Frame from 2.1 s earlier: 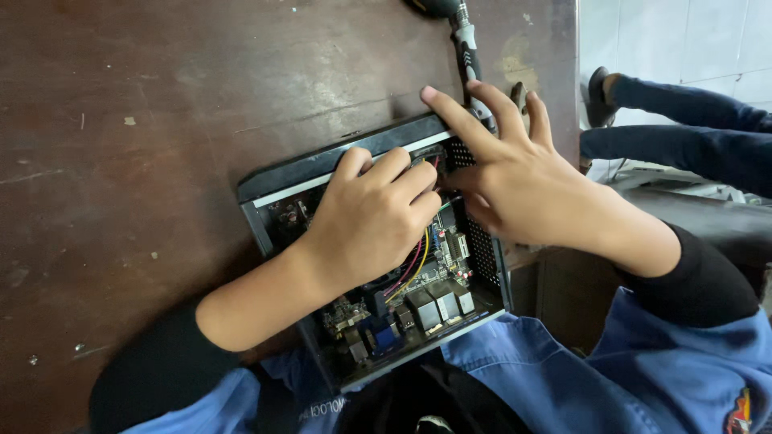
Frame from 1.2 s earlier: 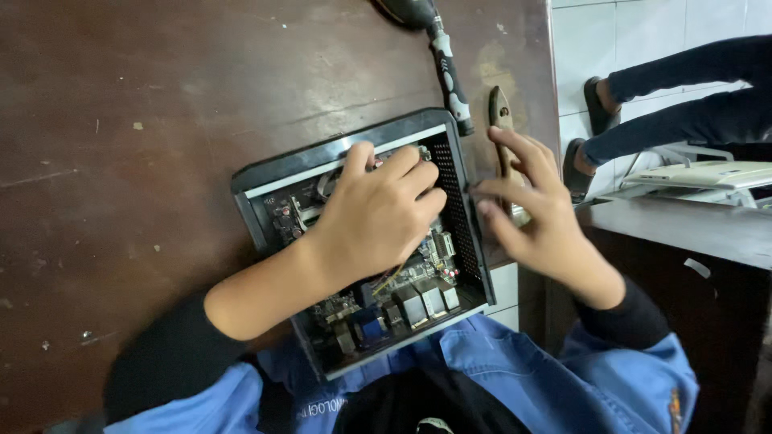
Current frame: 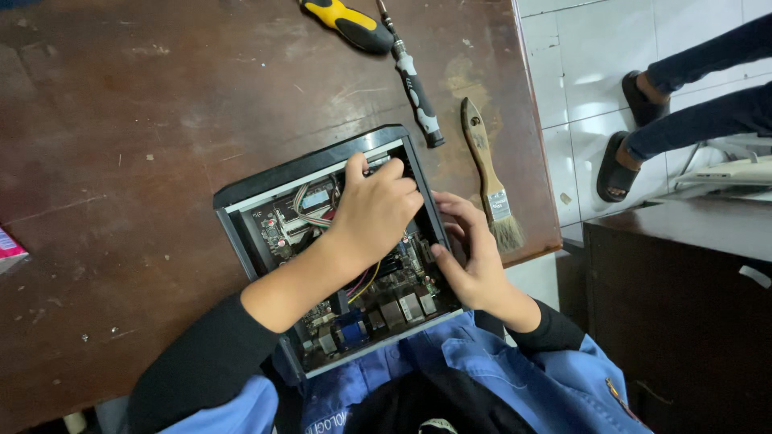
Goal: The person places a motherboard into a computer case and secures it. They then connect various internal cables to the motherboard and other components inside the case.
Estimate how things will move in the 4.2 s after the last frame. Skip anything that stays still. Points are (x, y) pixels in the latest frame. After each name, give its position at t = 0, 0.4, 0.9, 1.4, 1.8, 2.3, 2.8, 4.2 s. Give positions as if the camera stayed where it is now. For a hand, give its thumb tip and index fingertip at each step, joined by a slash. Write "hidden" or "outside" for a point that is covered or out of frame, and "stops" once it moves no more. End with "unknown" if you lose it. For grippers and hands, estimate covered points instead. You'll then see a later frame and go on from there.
thin green, white and red wires: hidden hidden (386, 226) (386, 226) (387, 226) (388, 220) (389, 219) (394, 212)
left hand: (419, 198)/(403, 214) (407, 200)/(410, 201) (361, 201)/(367, 189) (371, 202)/(372, 194) (379, 215)/(376, 207) (356, 231)/(359, 234) (359, 230)/(356, 234) (341, 210)/(339, 232)
right hand: (435, 245)/(446, 211) (434, 249)/(445, 212) (432, 252)/(440, 215) (441, 206)/(438, 205) (400, 192)/(401, 196) (417, 203)/(416, 205) (418, 206)/(423, 202) (407, 198)/(400, 195)

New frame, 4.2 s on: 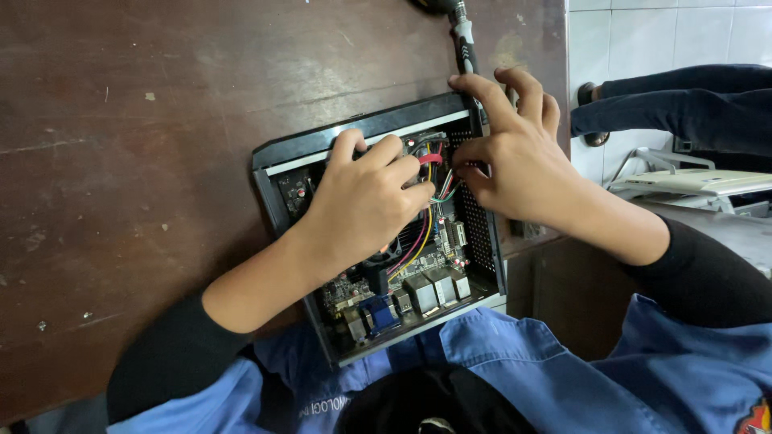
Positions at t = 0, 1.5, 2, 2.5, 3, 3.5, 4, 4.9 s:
right hand: (466, 173)/(458, 168) (467, 176)/(449, 175) (476, 170)/(470, 175) (467, 175)/(460, 176) (465, 178)/(467, 182) (461, 175)/(457, 180) stops

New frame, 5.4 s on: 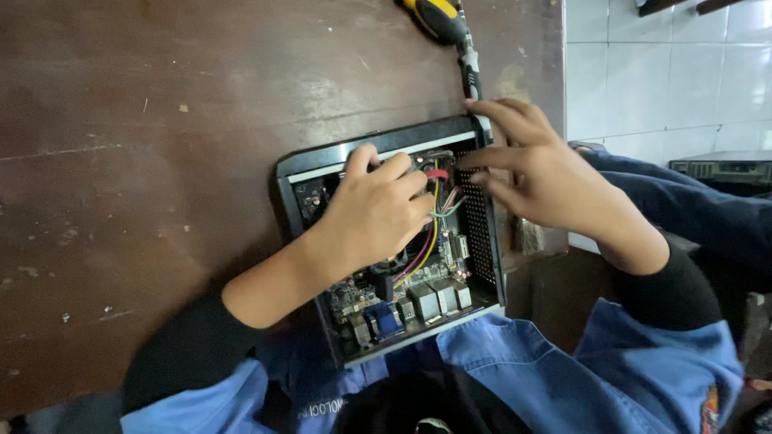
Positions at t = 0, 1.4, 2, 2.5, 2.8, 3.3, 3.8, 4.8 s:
red SATA cable: (437, 174) hidden hidden hidden (557, 210) (498, 243) stops
multicolored wire bundle with black connector: hidden (368, 196) (368, 196) (368, 196) (368, 196) (368, 196) (388, 199) (396, 189)
left hand: (416, 214)/(414, 211) (457, 199)/(457, 202) (457, 196)/(450, 203) (451, 190)/(444, 200) (471, 219)/(477, 200) (382, 260)/(365, 192) (380, 200)/(386, 199) (354, 179)/(347, 141)
right hand: (480, 182)/(460, 173) (519, 110)/(510, 103) (525, 108)/(514, 103) (515, 109)/(506, 105) (516, 106)/(510, 97) (511, 101)/(513, 95) (524, 138)/(515, 126) (426, 212)/(416, 182)

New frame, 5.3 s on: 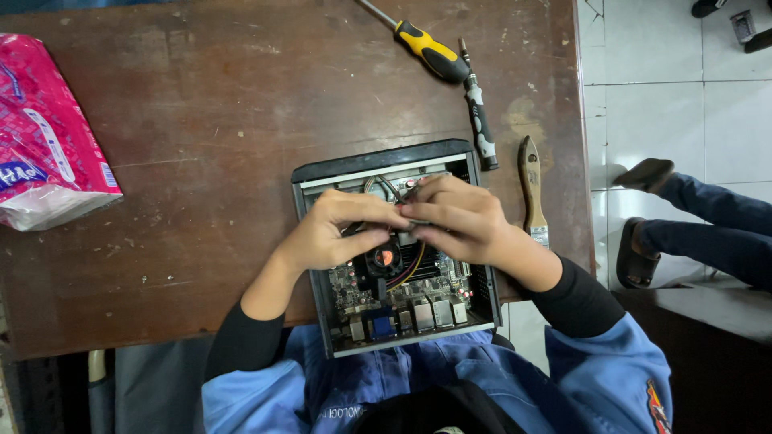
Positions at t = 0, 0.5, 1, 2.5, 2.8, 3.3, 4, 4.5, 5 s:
red SATA cable: (399, 207) (399, 207) (399, 207) (427, 192) (431, 196) (433, 191) (423, 193) (418, 195) (415, 199)
multicolored wire bundle with black connector: (404, 199) (406, 210) (404, 216) (454, 174) (451, 182) (450, 190) (444, 185) (442, 186) (436, 188)
left hand: (386, 227)/(405, 228) (392, 225)/(398, 196) (398, 239)/(400, 231) (419, 273)/(413, 217) (418, 287)/(417, 234) (397, 255)/(408, 227) (379, 211)/(388, 221) (387, 229)/(388, 226) (346, 225)/(370, 202)
right hand: (408, 235)/(397, 215) (410, 229)/(399, 227) (407, 226)/(405, 223) (510, 119)/(496, 117) (496, 123)/(486, 122) (487, 129)/(483, 122) (480, 133)/(474, 128) (477, 135)/(472, 134) (475, 138)/(470, 136)

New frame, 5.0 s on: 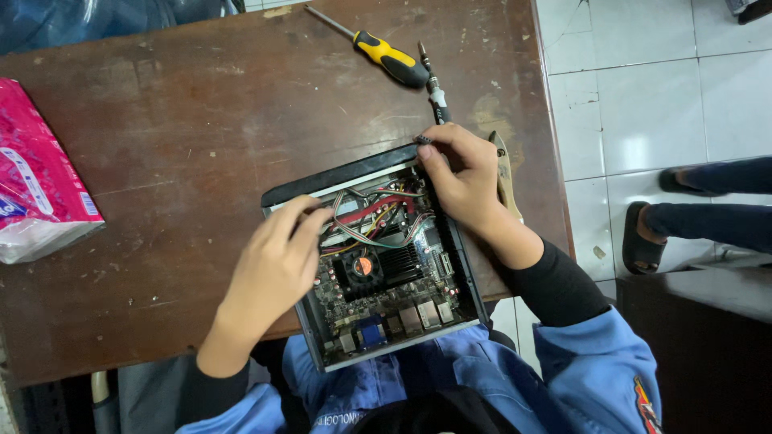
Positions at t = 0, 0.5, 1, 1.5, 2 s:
red SATA cable: (375, 206) (384, 202) (385, 222) (389, 221) (384, 234)
multicolored wire bundle with black connector: (399, 193) (400, 197) (396, 212) (390, 198) (359, 210)
left hand: (309, 236)/(330, 212) (379, 244)/(354, 218) (365, 236)/(360, 225) (375, 247)/(366, 225) (357, 259)/(360, 239)
right hand: (424, 142)/(420, 141) (426, 144)/(422, 141) (422, 201)/(403, 213) (400, 181)/(393, 179) (388, 217)/(371, 194)

